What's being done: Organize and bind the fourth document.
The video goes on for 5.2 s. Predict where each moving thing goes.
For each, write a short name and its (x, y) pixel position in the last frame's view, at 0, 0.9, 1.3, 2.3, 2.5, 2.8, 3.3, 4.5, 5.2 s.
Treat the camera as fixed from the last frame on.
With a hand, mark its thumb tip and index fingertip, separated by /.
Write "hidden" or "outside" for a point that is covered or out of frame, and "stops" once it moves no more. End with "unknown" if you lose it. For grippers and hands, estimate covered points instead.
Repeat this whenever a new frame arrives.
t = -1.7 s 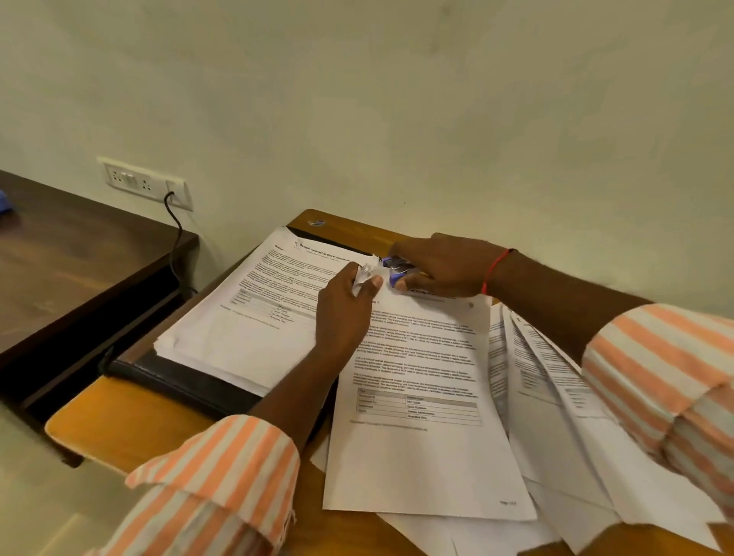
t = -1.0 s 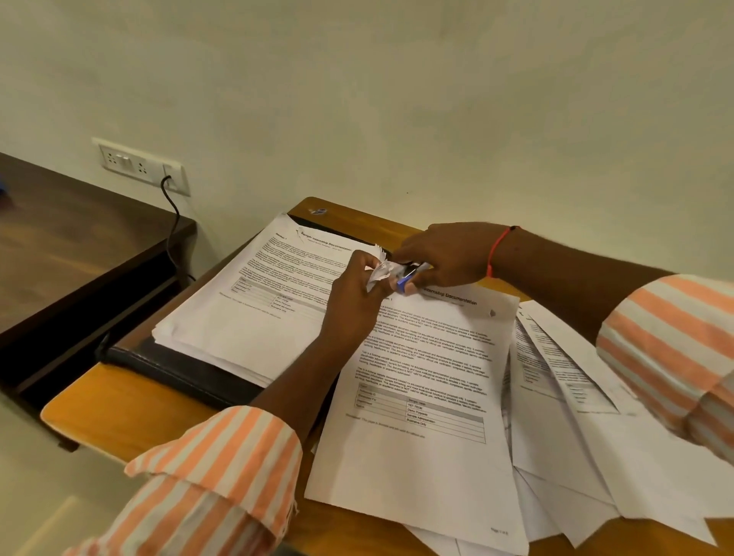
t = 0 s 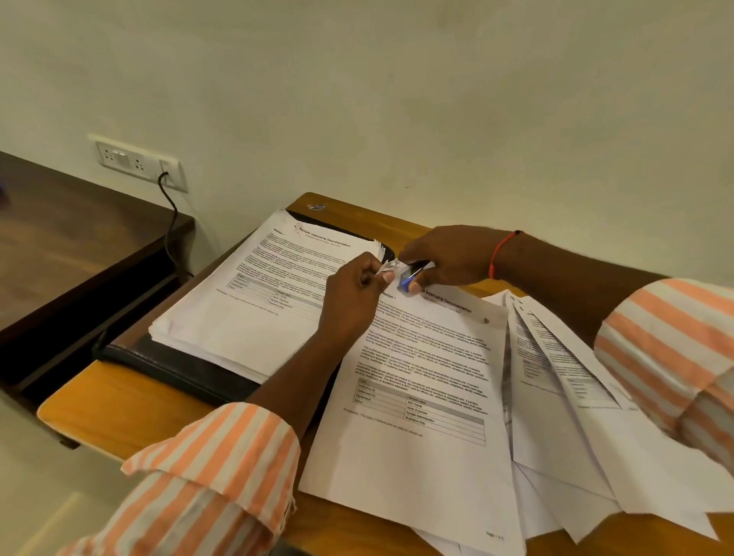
small blue stapler: (412, 274) (436, 261) (392, 230) (361, 215) stops
stapled internship document: (419, 404) (418, 391) (406, 380) (413, 371) (409, 362) (403, 349) (330, 306) (299, 292) (279, 289)
loose printed sheet: (550, 424) (550, 424) (550, 424) (550, 424) (550, 424) (550, 424) (550, 424) (550, 424) (560, 441)
loose printed sheet: hidden hidden hidden hidden hidden hidden hidden (433, 372) (457, 437)
left hand: (391, 269)/(381, 280) (381, 264)/(383, 270) (355, 264)/(356, 273) (360, 253)/(362, 256) (360, 244)/(362, 254) (344, 237)/(344, 253) (289, 267)/(269, 253) (229, 275)/(222, 281) (443, 335)/(420, 314)
right hand: (404, 282)/(402, 269) (443, 269)/(452, 275) (404, 236)/(401, 228) (407, 230)/(417, 246) (467, 246)/(459, 270) (447, 321)/(433, 302) (391, 324)/(389, 315) (335, 332)/(345, 313) (473, 360)/(489, 348)

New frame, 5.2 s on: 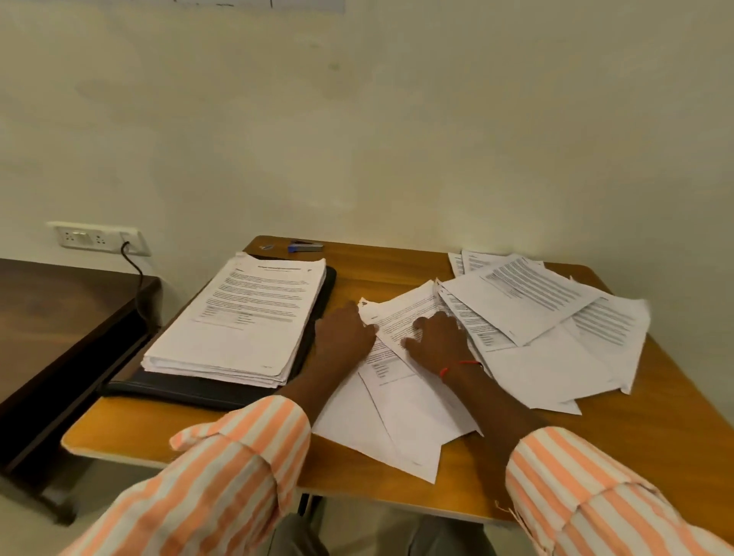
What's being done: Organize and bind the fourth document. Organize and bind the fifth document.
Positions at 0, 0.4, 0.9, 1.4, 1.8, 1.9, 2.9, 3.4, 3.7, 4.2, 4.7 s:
health report pages with torn title sheet: (608, 330) (608, 330) (608, 330) (608, 330) (608, 330) (608, 330) (608, 330) (608, 330) (608, 330) (537, 311) (579, 276)
loose printed sheet: (520, 296) (520, 296) (520, 296) (520, 296) (520, 296) (520, 296) (518, 303) (436, 310) (416, 318) (374, 320) (390, 318)
loose printed sheet: (427, 355) (434, 335) (420, 309) (442, 318) (458, 356) stops
loose printed sheet: (399, 395) (402, 390) (393, 381) (409, 378) (423, 379) (425, 388) (451, 423) (451, 423) (451, 423) hidden hidden
loose printed sheet: (539, 361) (539, 361) (539, 361) (539, 361) (539, 361) (539, 361) (539, 361) (539, 361) (476, 381) (485, 371) (497, 367)
loose printed sheet: (479, 260) (479, 260) (479, 260) (479, 260) (479, 260) (479, 260) (479, 260) (479, 260) (457, 273) (431, 273) (431, 273)
left hand: (376, 322)/(357, 311) (380, 308)/(375, 301) (366, 281)/(378, 283) (361, 323)/(348, 314) (372, 297)/(371, 297) (374, 291)/(380, 293) (402, 295)/(394, 278) (415, 318)/(396, 299) (434, 327)/(411, 302) (469, 346)/(444, 319) (478, 338)/(460, 325)
right hand: (401, 336)/(415, 326) (414, 322)/(421, 315) (392, 316)/(416, 291) (419, 320)/(423, 319) (379, 321)/(411, 291) (372, 337)/(403, 300) (471, 304)/(498, 295) (431, 314)/(437, 330) (455, 326)/(480, 320) (520, 321)/(568, 321) (618, 299)/(626, 294)

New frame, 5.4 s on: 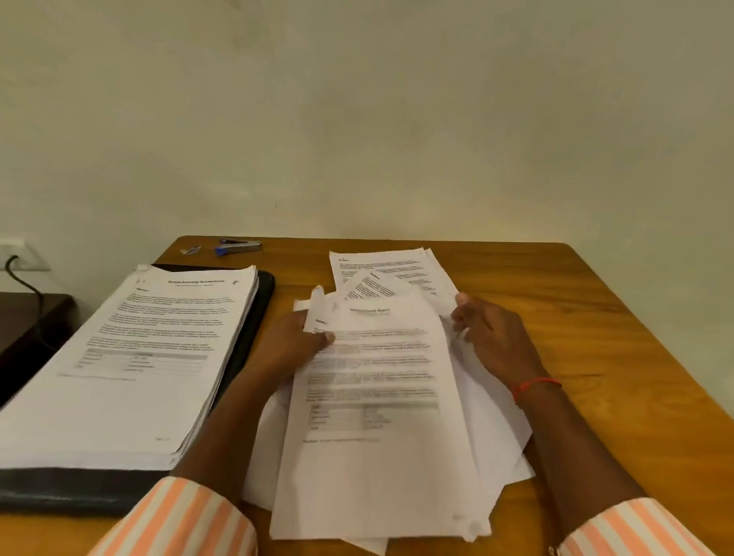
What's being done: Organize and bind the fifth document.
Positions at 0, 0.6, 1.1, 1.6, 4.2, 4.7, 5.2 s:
health report pages with torn title sheet: (376, 407) (370, 432) (369, 416) (361, 421) hidden hidden (276, 344)
loose printed sheet: (373, 289) (384, 307) (396, 281) (408, 292) (448, 316) (524, 310) (524, 310)
loose printed sheet: (400, 460) (400, 460) (400, 460) (400, 460) (400, 460) (367, 377) (327, 394)
left hand: (336, 332)/(332, 320) (344, 350)/(344, 337) (353, 324)/(347, 315) (348, 331)/(340, 324) unknown
right hand: (458, 297)/(450, 320) (427, 324)/(438, 306) (441, 304)/(438, 299) (453, 329)/(455, 315) (389, 349)/(388, 327) (356, 325)/(354, 289) (373, 269)/(373, 278)

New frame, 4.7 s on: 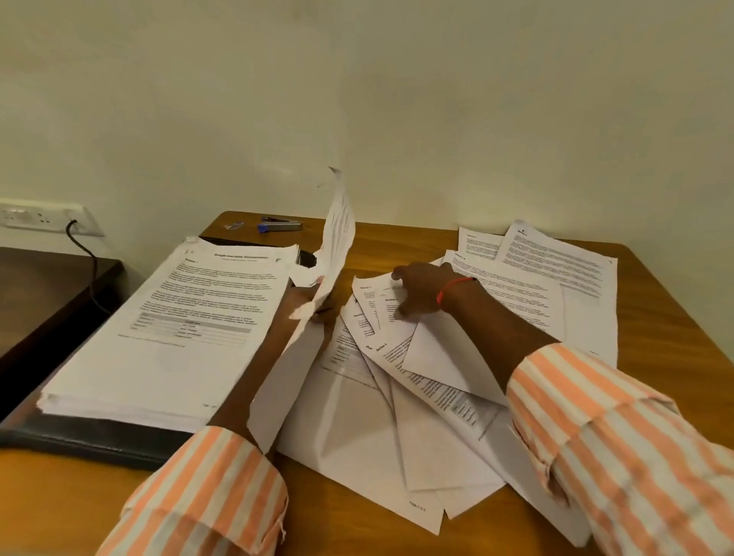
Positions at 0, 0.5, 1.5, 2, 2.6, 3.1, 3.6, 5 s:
health report pages with torn title sheet: hidden (357, 330) (373, 311) (287, 238) (389, 339) (445, 353) (442, 337) (494, 345)
loose printed sheet: (413, 367) (378, 382) (311, 209) (258, 114) hidden hidden hidden hidden
loose printed sheet: (459, 413) (459, 413) (459, 413) (450, 375) (536, 489) stops
right hand: (394, 313)/(394, 276) (416, 257)/(416, 266) (467, 339)/(469, 306) (424, 348)/(426, 315) (546, 267)/(474, 277) (493, 315)/(491, 294) (488, 314)/(486, 291) (528, 318)/(531, 299)

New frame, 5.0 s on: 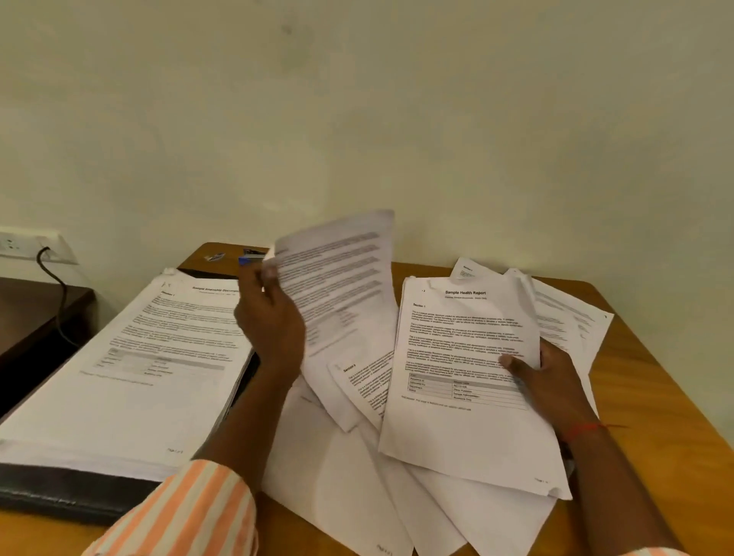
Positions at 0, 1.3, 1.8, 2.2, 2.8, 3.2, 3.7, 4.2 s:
health report pages with torn title sheet: (470, 381) (468, 367) (429, 393) (430, 394) (443, 389) (537, 331) (516, 355) (497, 358)
loose printed sheet: (459, 487) (459, 487) (459, 487) (459, 487) (459, 487) (457, 441) (452, 446) (464, 467)
loose printed sheet: (338, 310) (358, 380) hidden hidden hidden hidden hidden hidden
left hand: (267, 270)/(275, 274) (332, 302)/(332, 301) (352, 304)/(361, 301) (357, 311)/(367, 310) (365, 316)/(375, 319) (367, 344)/(355, 332) (353, 383)/(333, 368) (337, 344)/(337, 333)
right hand: (502, 354)/(505, 335) (492, 344)/(491, 323) (459, 354)/(459, 332) (464, 349)/(462, 330) (478, 354)/(484, 330) (579, 350)/(592, 340) (567, 366)/(586, 355) (541, 352)/(558, 341)

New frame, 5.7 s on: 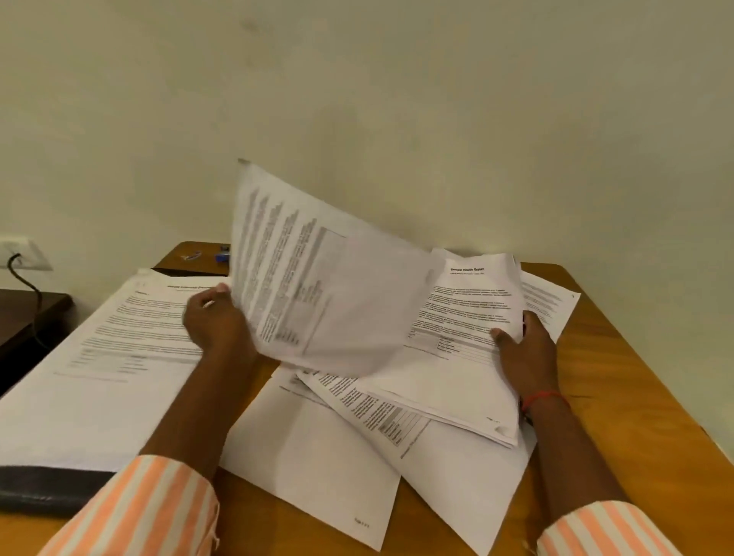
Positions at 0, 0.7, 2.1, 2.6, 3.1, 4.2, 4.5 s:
health report pages with torn title sheet: (459, 344) (527, 289) (369, 386) (392, 306) (378, 342) (353, 422) (352, 379)
loose printed sheet: (501, 331) (501, 331) (501, 331) (501, 331) (501, 331) (501, 331) (474, 339)
loose printed sheet: (321, 281) (366, 391) (351, 516) hidden hidden hidden hidden
left hand: (227, 289)/(229, 286) (290, 297)/(289, 298) (315, 301)/(309, 295) (312, 217)/(295, 197) (309, 304)/(287, 289) (314, 376)/(306, 350) (325, 343)/(320, 323)
right hand: (493, 329)/(507, 312) (554, 310)/(573, 299) (407, 353)/(412, 325) (437, 297)/(446, 268) (417, 367)/(430, 331) (426, 391)/(426, 404) (485, 333)/(524, 330)

